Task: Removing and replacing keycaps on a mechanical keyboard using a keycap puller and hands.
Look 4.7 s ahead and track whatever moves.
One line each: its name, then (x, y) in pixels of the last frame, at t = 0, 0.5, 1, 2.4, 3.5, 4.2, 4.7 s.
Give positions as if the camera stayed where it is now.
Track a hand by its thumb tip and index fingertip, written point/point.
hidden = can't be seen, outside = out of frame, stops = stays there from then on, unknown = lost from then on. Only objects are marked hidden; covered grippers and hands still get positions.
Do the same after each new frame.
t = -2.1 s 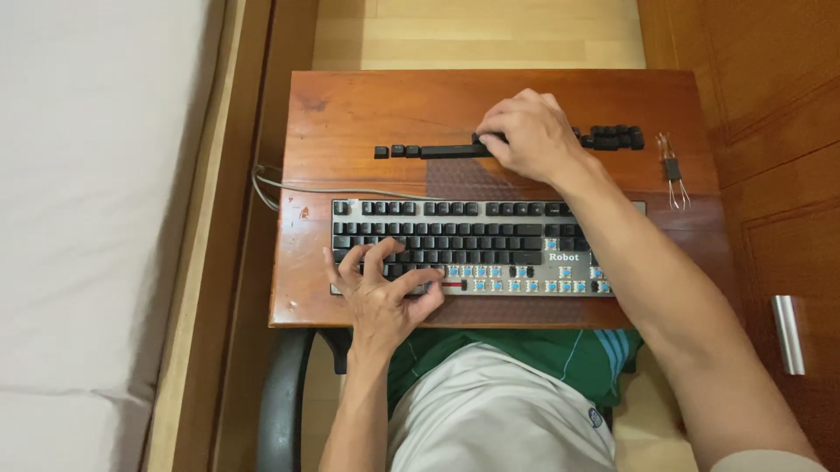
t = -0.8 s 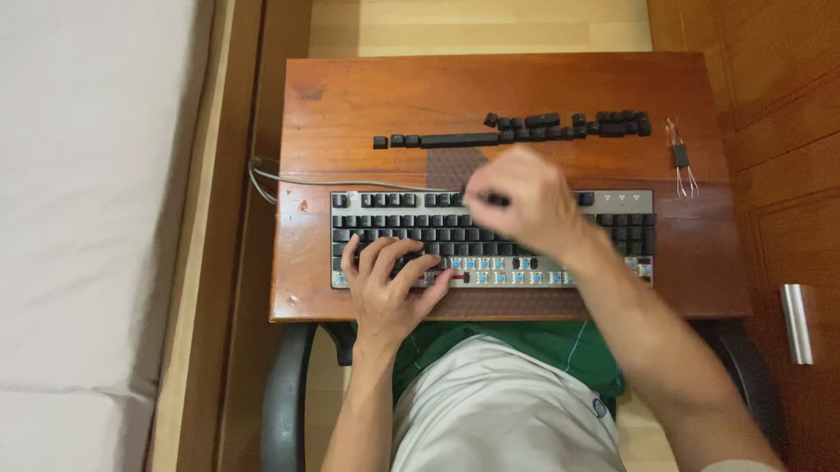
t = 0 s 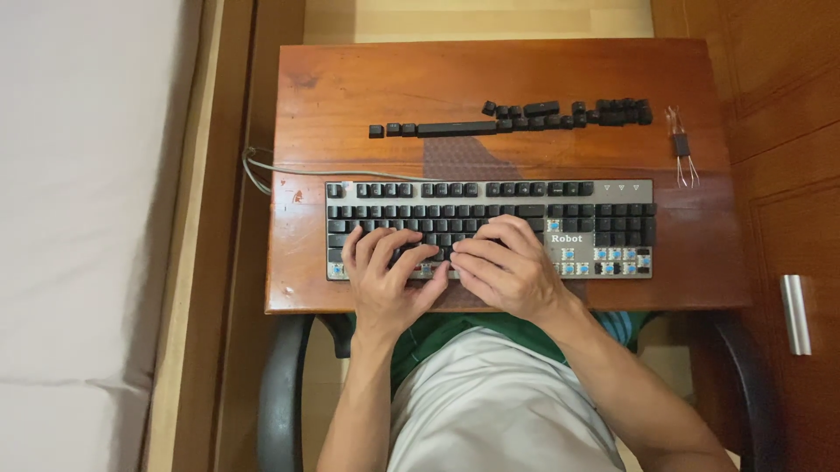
small black keycap: (488, 109) (488, 109) (488, 109) (488, 116) (468, 255) stops
left hand: (443, 258)/(434, 252) (445, 257)/(435, 249) (454, 259)/(434, 230) (456, 259)/(445, 236) (460, 263)/(457, 242) stops
right hand: (454, 263)/(455, 261) (460, 264)/(455, 258) (468, 247)/(468, 240) (486, 123)/(488, 114) (469, 259)/(470, 257) stops

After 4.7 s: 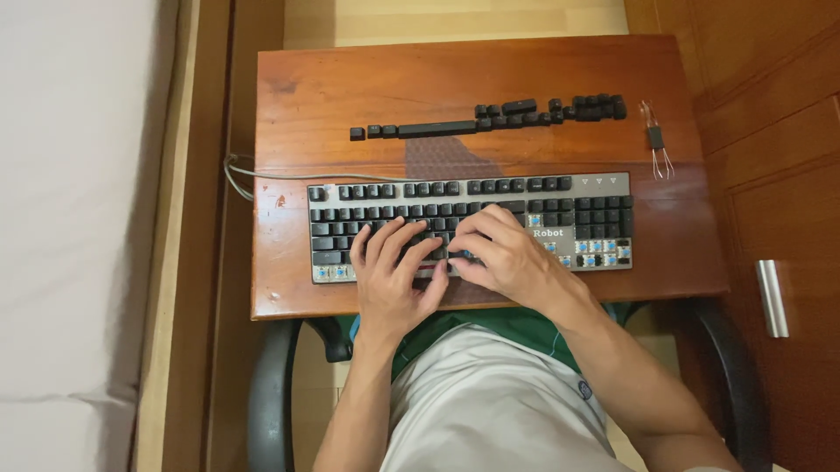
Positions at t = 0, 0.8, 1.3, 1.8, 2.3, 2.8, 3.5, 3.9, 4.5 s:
small black keycap: (480, 111) (480, 111) (480, 111) (485, 109) (478, 102) (476, 179) (472, 253) stops
left hand: (442, 258)/(441, 241) (440, 260)/(443, 243) (457, 152)/(455, 127) (487, 110)/(485, 96) (464, 110)/(475, 107) (481, 184)/(484, 172) (473, 256)/(473, 258) (468, 261)/(474, 262) (467, 263)/(473, 260)
right hand: (454, 259)/(454, 250) (455, 268)/(451, 258) (458, 267)/(451, 254) (466, 270)/(462, 252) (469, 269)/(466, 253) (494, 273)/(490, 259) (490, 272)/(485, 262) stops

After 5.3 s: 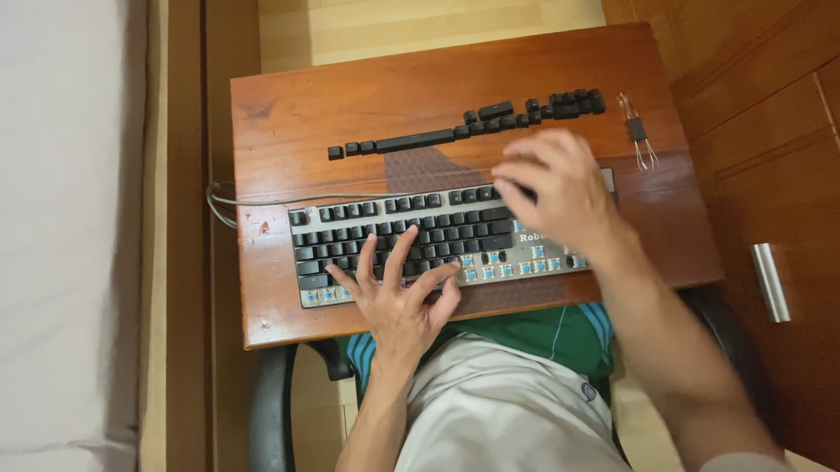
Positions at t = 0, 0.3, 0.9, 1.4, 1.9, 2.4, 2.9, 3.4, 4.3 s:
small black keycap: (470, 117) (470, 118) (462, 109) (471, 150) (467, 260) stops
left hand: (446, 271)/(453, 272) (451, 272)/(456, 274) (453, 272)/(453, 274) (456, 274)/(469, 264) (459, 273)/(453, 256) (459, 273)/(454, 258) (460, 274)/(457, 261) (459, 280)/(458, 278) (466, 281)/(467, 283)
right hand: (500, 181)/(501, 176) (473, 117)/(471, 116) (473, 102)/(468, 116) (471, 155)/(479, 153) (472, 265)/(469, 263) (471, 272)/(472, 272) (472, 269)/(471, 270) (474, 306)/(469, 265) (516, 111)/(506, 108)

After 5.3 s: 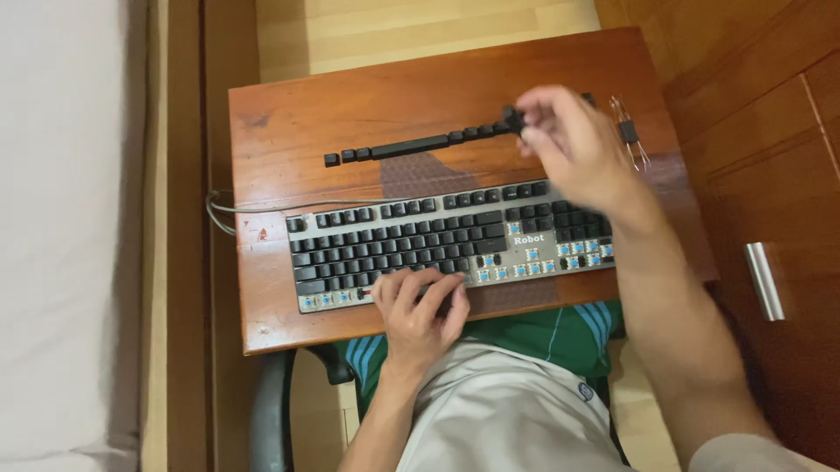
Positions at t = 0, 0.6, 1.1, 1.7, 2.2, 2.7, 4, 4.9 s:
wide black Shift keycap: (514, 121) (489, 251) (489, 259) stops
small black keycap: (526, 108) (526, 108) (526, 108) (526, 108) (526, 108) (525, 109) (547, 152) (537, 254)
left hand: (457, 279)/(459, 282) (474, 267)/(478, 240) (480, 264)/(483, 263) (483, 263)/(479, 268) (485, 263)/(480, 269) (491, 254)/(475, 274) (538, 269)/(539, 260) (531, 268)/(529, 253)
right hand: (531, 130)/(521, 111) (510, 260)/(497, 257) (506, 258)/(498, 259) (509, 274)/(496, 264) (506, 266)/(500, 268) (535, 102)/(529, 100) (546, 156)/(551, 155) (538, 253)/(532, 255)

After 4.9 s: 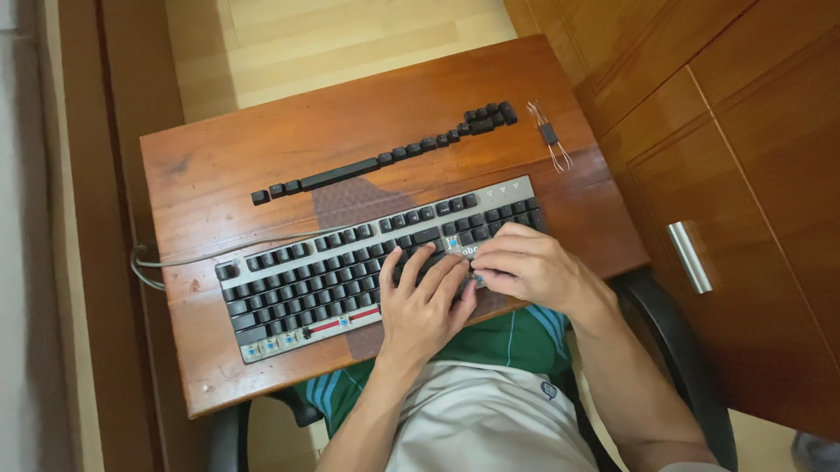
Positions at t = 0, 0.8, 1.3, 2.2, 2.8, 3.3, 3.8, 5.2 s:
small black keycap: (470, 117) (470, 117) (470, 117) (470, 115) (496, 203) (513, 257) (510, 247) (510, 247)
left hand: (472, 280)/(468, 266) (469, 284)/(469, 271) (470, 206)/(459, 188) (455, 115)/(467, 112) (507, 208)/(495, 209) (508, 263)/(505, 261) (495, 268)/(494, 261) (468, 107)/(477, 104)
right hand: (477, 264)/(472, 267) (484, 287)/(481, 292) (498, 255)/(488, 268) (530, 231)/(517, 243) (539, 235)/(540, 219) (509, 263)/(541, 185) (507, 260)/(533, 186) (513, 243)/(543, 175)

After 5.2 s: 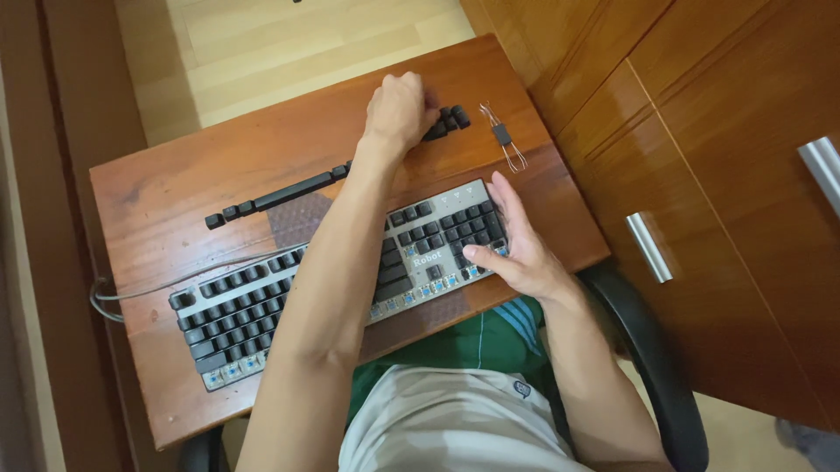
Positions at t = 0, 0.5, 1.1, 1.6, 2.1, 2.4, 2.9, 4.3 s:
small black keycap: (433, 114) (430, 113) (481, 254) (477, 254) (470, 255) stops
left hand: (424, 113)/(433, 109) (414, 110)/(423, 106) (483, 262)/(486, 248) (478, 260)/(476, 253) (467, 278)/(459, 274) (468, 278)/(461, 276) (465, 287)/(461, 281) (459, 285)/(459, 285)
right hand: (471, 249)/(497, 178) (480, 243)/(500, 178) (502, 253)/(508, 178) (476, 262)/(491, 183) (476, 258)/(492, 179) (475, 257)/(492, 178) (474, 257)/(489, 178) (438, 100)/(431, 99)

